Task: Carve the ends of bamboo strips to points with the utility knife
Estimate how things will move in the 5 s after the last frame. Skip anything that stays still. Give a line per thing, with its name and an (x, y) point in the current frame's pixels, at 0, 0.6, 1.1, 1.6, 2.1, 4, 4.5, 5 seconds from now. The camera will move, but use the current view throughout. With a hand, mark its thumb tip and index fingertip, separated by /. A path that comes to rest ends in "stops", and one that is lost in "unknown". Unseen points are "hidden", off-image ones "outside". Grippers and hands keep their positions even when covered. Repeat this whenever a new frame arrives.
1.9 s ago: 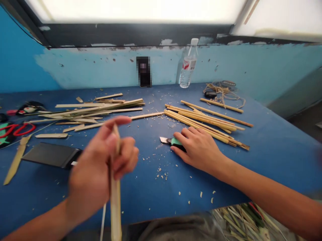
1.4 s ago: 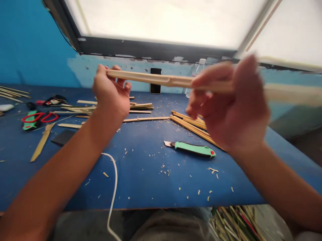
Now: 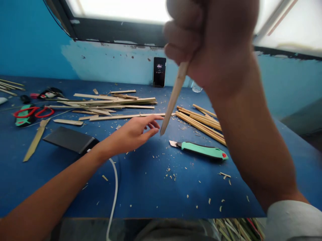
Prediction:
green utility knife: (199, 149) (199, 149) (199, 149) (199, 149) (199, 149) (183, 164) (182, 165) (184, 151)
bamboo strip with green back: (183, 69) (159, 94) (160, 104) (164, 104) (160, 104) stops
pale split bamboo strip: (132, 116) (132, 116) (132, 125) (134, 125) (131, 104) hidden (150, 169) (153, 172)
left hand: (156, 126)/(162, 120) (129, 122)/(130, 117) (127, 124)/(126, 121) (129, 126)/(127, 123) (125, 105)/(130, 102) unknown
right hand: outside (133, 94)/(136, 88) (142, 107)/(141, 103) (147, 112)/(148, 107) (146, 121)/(145, 119) (188, 174)/(179, 151) (185, 174)/(179, 148) (186, 159)/(182, 138)

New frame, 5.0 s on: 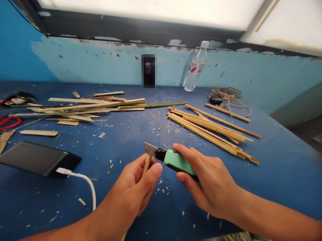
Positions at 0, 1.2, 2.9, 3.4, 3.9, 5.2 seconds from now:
green utility knife: (177, 161) (176, 177) (190, 146) (177, 174) (176, 176) (182, 170)
pale split bamboo strip: (137, 197) (142, 186) (137, 188) (144, 186) (144, 183) (142, 206)
left hand: (164, 159)/(158, 175) (164, 172)/(151, 190) (154, 167)/(152, 183) (156, 179)/(155, 174) (159, 174)/(160, 174) (156, 178)/(157, 184)
right hand: (179, 173)/(174, 147) (178, 192)/(172, 161) (188, 159)/(186, 136) (181, 189)/(171, 159) (182, 190)/(172, 161) (186, 183)/(176, 154)

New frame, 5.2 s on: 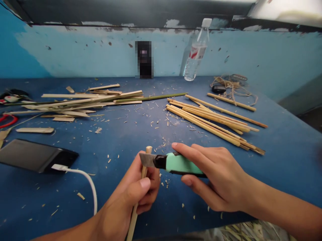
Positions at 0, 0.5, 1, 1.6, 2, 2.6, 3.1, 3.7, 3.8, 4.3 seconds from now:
green utility knife: (180, 165) (177, 170) (192, 140) (180, 167) (178, 166) (181, 163) (179, 171) (176, 165) (173, 162) (172, 163)
pale split bamboo strip: (137, 202) (144, 182) (139, 193) (140, 203) (142, 181) (141, 188) (143, 184) (140, 184) (138, 193) (137, 191)
left hand: (152, 173)/(154, 179) (155, 167)/(160, 174) (154, 155)/(148, 180) (155, 170)/(150, 181) (156, 164)/(150, 178) (159, 170)/(154, 175) (157, 173)/(157, 181) (158, 158)/(153, 176) (158, 153)/(152, 173) (154, 157)/(152, 170)
right hand: (184, 178)/(174, 148) (182, 183)/(172, 151) (189, 155)/(188, 127) (183, 180)/(171, 150) (181, 180)/(171, 148) (184, 175)/(174, 145) (184, 187)/(170, 151) (176, 179)/(173, 143) (173, 174)/(170, 141) (174, 178)/(167, 145)

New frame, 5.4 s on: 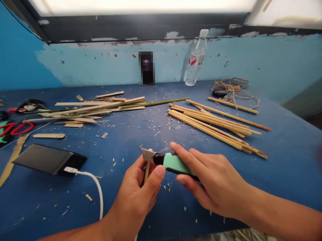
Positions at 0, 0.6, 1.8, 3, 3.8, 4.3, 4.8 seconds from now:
green utility knife: (177, 165) (178, 168) (184, 167) (179, 179) (182, 164) (178, 174) (177, 161)
pale split bamboo strip: (144, 186) (145, 185) (139, 192) (142, 194) (135, 193) (142, 190) (140, 181)
left hand: (167, 162)/(156, 173) (166, 161)/(156, 175) (154, 167)/(148, 181) (162, 178)/(151, 201) (160, 182)/(146, 192) (158, 175)/(154, 195) (156, 160)/(147, 190)
right hand: (179, 177)/(170, 147) (179, 179)/(173, 148) (184, 184)/(171, 154) (177, 198)/(172, 156) (181, 179)/(172, 147) (178, 189)/(169, 156) (176, 168)/(174, 143)

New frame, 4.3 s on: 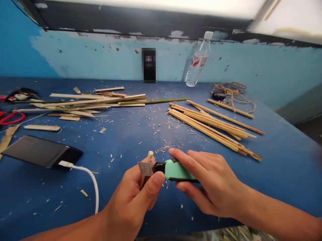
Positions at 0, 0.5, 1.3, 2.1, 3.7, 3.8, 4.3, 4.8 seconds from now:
green utility knife: (179, 171) (178, 159) (180, 168) (183, 155) (184, 172) (184, 174) (184, 176) (182, 172)
pale split bamboo strip: (142, 185) (140, 176) (143, 188) (145, 180) hidden (148, 190) (148, 187) (148, 184)
left hand: (159, 172)/(153, 192) (157, 157)/(146, 187) (163, 170)/(158, 184) (155, 165)/(155, 184) unknown
right hand: (178, 186)/(171, 153) (177, 165)/(175, 141) (178, 181)/(169, 153) (178, 165)/(176, 144) (182, 187)/(173, 156) (183, 189)/(173, 157) (183, 194)/(174, 159) (181, 187)/(175, 156)

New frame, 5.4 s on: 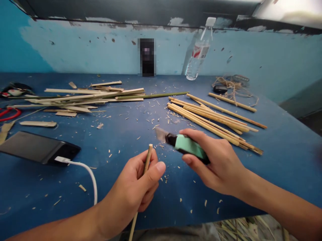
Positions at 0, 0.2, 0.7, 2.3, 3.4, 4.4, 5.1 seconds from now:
green utility knife: (189, 146) (181, 165) (178, 167) (181, 168) (183, 159) (178, 168) (181, 168)
pale split bamboo strip: (141, 191) (140, 187) (145, 177) (146, 187) (140, 186) (145, 179) (145, 183)
left hand: (167, 160)/(151, 175) (166, 171)/(154, 183) (157, 166)/(154, 188) (163, 173)/(160, 181) (165, 168)/(151, 187) (166, 166)/(151, 200) (161, 174)/(159, 182)
right hand: (184, 156)/(182, 135) (179, 178)/(173, 151) (176, 180)/(171, 152) (180, 183)/(172, 154) (177, 171)/(174, 147) (173, 181)/(172, 154) (178, 183)/(173, 160)

